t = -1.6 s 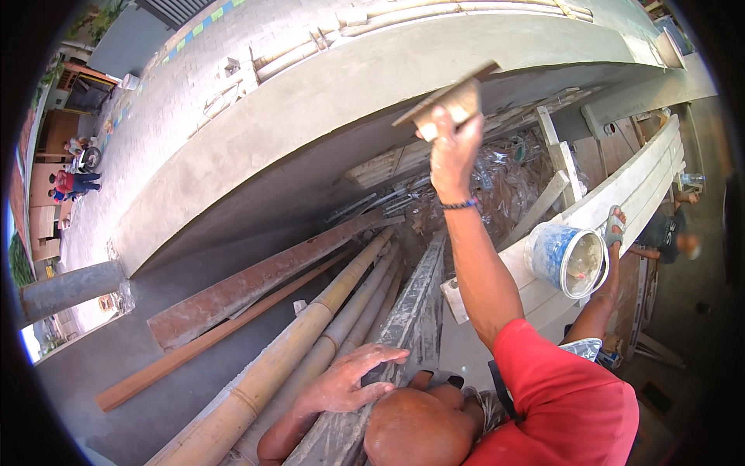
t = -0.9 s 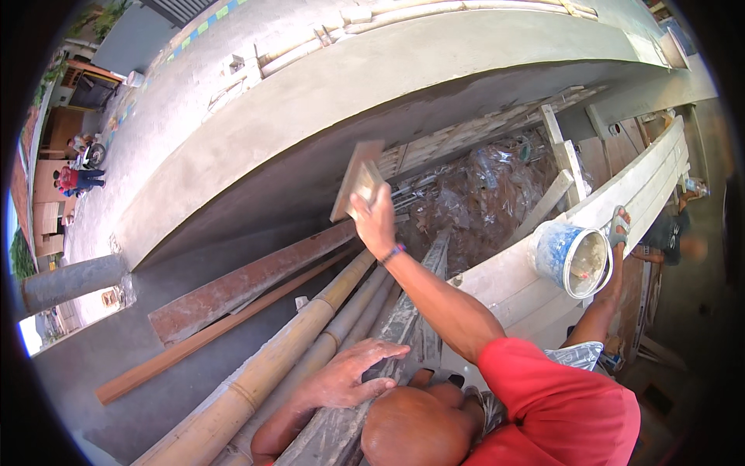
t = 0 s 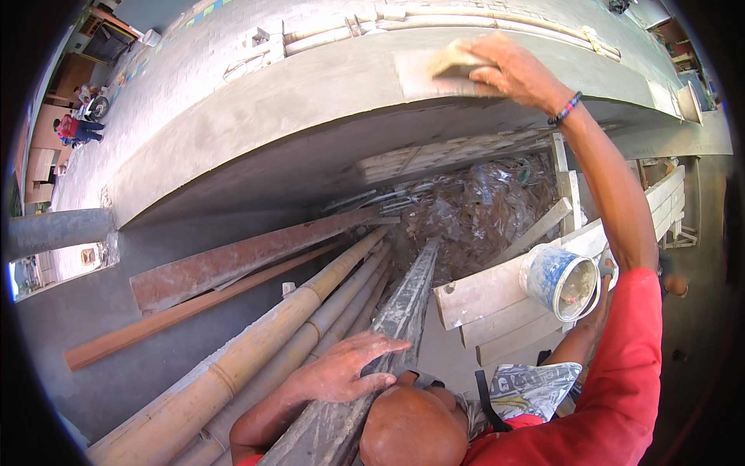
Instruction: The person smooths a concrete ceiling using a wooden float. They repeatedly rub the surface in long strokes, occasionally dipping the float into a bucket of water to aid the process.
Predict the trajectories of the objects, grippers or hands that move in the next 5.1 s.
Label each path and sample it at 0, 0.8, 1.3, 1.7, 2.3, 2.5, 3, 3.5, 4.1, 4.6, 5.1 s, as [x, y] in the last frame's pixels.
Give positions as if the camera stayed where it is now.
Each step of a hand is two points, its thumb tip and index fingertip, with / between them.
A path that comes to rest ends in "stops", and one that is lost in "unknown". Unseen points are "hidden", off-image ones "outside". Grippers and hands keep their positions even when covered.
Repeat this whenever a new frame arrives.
wooden plastering float: [448, 70] [515, 105] [502, 109] [496, 116] [527, 103] [460, 154] [428, 105] [388, 127] [382, 169] [444, 155] [498, 159]
right hand: [476, 73]/[462, 46] [515, 110]/[524, 110] [503, 109]/[509, 112] [487, 122]/[495, 124] [525, 100]/[529, 107] [462, 153]/[466, 155] [421, 108]/[437, 111] [381, 121]/[397, 127] [378, 169]/[390, 173] [443, 153]/[451, 155] [493, 172]/[509, 169]

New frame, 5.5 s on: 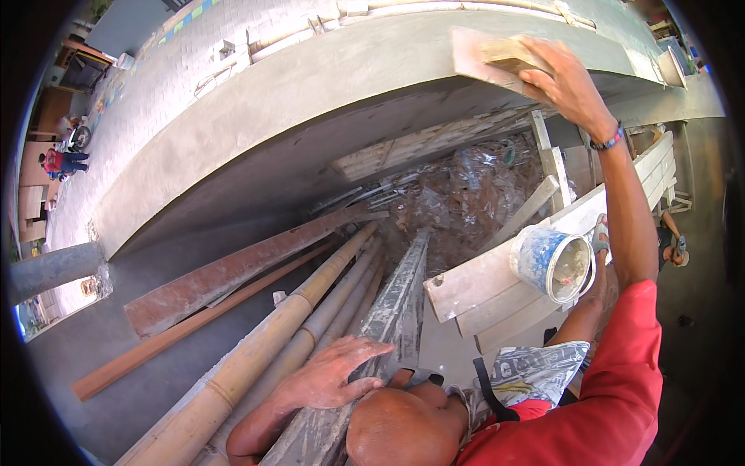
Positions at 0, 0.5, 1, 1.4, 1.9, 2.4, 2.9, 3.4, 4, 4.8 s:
wooden plastering float: [501, 59] [483, 23] [510, 116] [421, 135] [390, 139] [371, 128] [326, 138] [414, 118] [459, 120] [463, 72]
left hand: [381, 385]/[392, 347] [381, 385]/[396, 348] [378, 384]/[392, 348] [380, 383]/[395, 346] [381, 383]/[394, 345] [387, 385]/[398, 347] [383, 382]/[391, 342] [380, 382]/[391, 345] [342, 357]/[344, 329] [326, 375]/[323, 349]
right hand: [528, 71]/[524, 38] [507, 25]/[501, 1] [514, 118]/[514, 117] [430, 127]/[429, 132] [388, 137]/[396, 141] [371, 126]/[378, 127] [317, 135]/[334, 140] [415, 109]/[423, 117] [460, 116]/[463, 122] [487, 89]/[492, 71]

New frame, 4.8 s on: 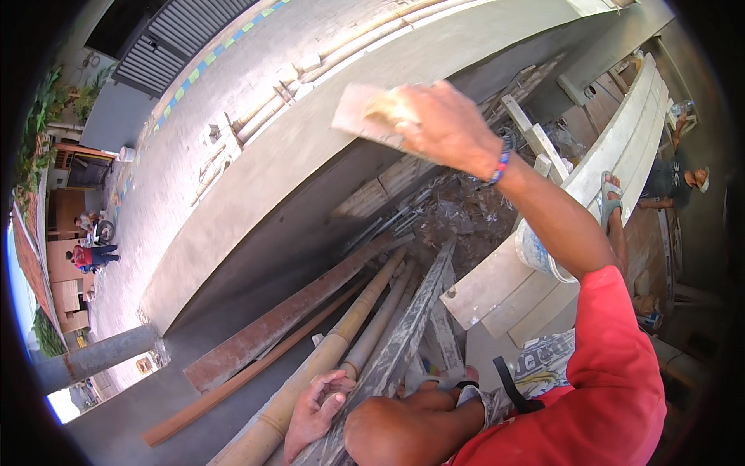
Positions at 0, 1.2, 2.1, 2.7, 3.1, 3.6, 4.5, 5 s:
wooden plastering float: [382, 115] [388, 140] [429, 133] [517, 104] [381, 110] [520, 34] [496, 73] [448, 92]
left hand: [345, 395]/[342, 375] [305, 412]/[317, 383] [301, 407]/[316, 379] [310, 408]/[323, 378] [305, 406]/[322, 380] [301, 405]/[318, 377] [307, 410]/[320, 380] [309, 406]/[323, 379]
right hand: [408, 120]/[408, 101] [382, 140]/[395, 140] [432, 126]/[438, 133] [514, 113]/[533, 104] [412, 117]/[406, 92] [529, 35]/[530, 20] [496, 73]/[493, 78] [448, 95]/[450, 104]

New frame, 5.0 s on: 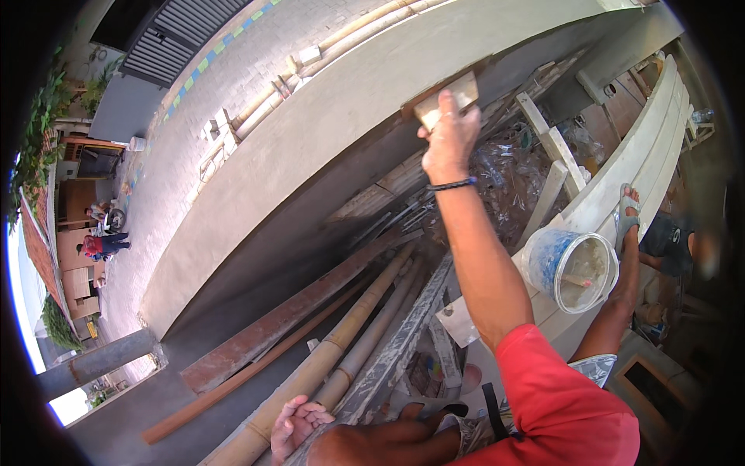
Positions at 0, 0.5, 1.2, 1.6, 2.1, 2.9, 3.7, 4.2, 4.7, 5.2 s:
wooden plastering float: [447, 94] [379, 172] [294, 223] [358, 259] [405, 233] [293, 332] [212, 303] [261, 279] [219, 296] [189, 324]
left hand: [288, 424]/[304, 398] [289, 426]/[306, 400] [295, 423]/[314, 396] [300, 414]/[317, 392] [302, 414]/[308, 392] [286, 350]/[277, 329] [204, 307]/[207, 311] [243, 281]/[250, 284] [208, 306]/[212, 304] [183, 333]/[183, 334]
right hand: [446, 99]/[450, 108] [379, 164]/[387, 170] [291, 231]/[304, 227] [352, 258]/[360, 255] [407, 240]/[411, 230] [309, 316]/[301, 340] [378, 312]/[376, 315] [376, 300]/[374, 299] [388, 301]/[386, 299] [390, 294]/[387, 291]

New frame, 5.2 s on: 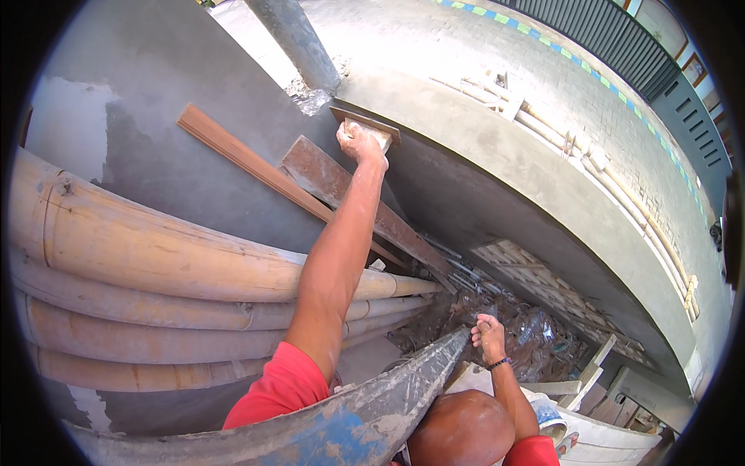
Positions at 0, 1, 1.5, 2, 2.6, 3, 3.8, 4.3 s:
wooden plastering float: [367, 129] [452, 229] [410, 130] [362, 101] [375, 92] [412, 99] [519, 239] [448, 214]
left hand: [353, 124]/[345, 122] [437, 212]/[450, 206] [417, 210]/[420, 202] [450, 220]/[453, 211] [452, 219]/[457, 213] [457, 224]/[462, 217] [459, 268]/[464, 253] [454, 216]/[437, 208]
right hand: [479, 322]/[477, 318] [477, 270]/[455, 267] [427, 144]/[426, 116] [382, 102]/[364, 87] [389, 99]/[377, 81] [440, 108]/[425, 85] [525, 259]/[522, 229] [484, 278]/[472, 275]

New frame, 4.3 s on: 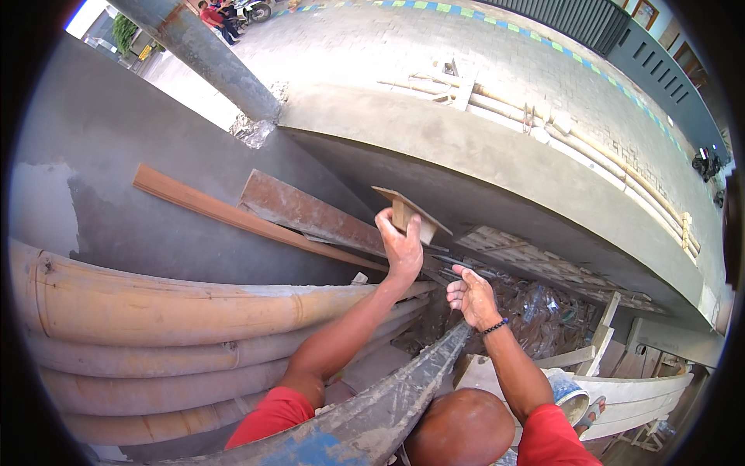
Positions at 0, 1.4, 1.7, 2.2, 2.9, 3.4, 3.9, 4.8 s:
wooden plastering float: [412, 216] [455, 263] [464, 259] [404, 139] [456, 136] [655, 218] [512, 317] [631, 343]
left hand: [418, 217]/[400, 211] [443, 262]/[450, 245] [452, 254]/[462, 223] [441, 246]/[439, 234] [440, 268]/[443, 260] [440, 274]/[444, 266] [415, 315]/[417, 304] [235, 391]/[225, 368]
right hand: [465, 271]/[453, 270] [481, 287]/[461, 285] [489, 269]/[465, 239] [430, 138]/[409, 118] [474, 147]/[464, 131] [653, 226]/[662, 206] [524, 319]/[522, 302] [632, 351]/[623, 349]

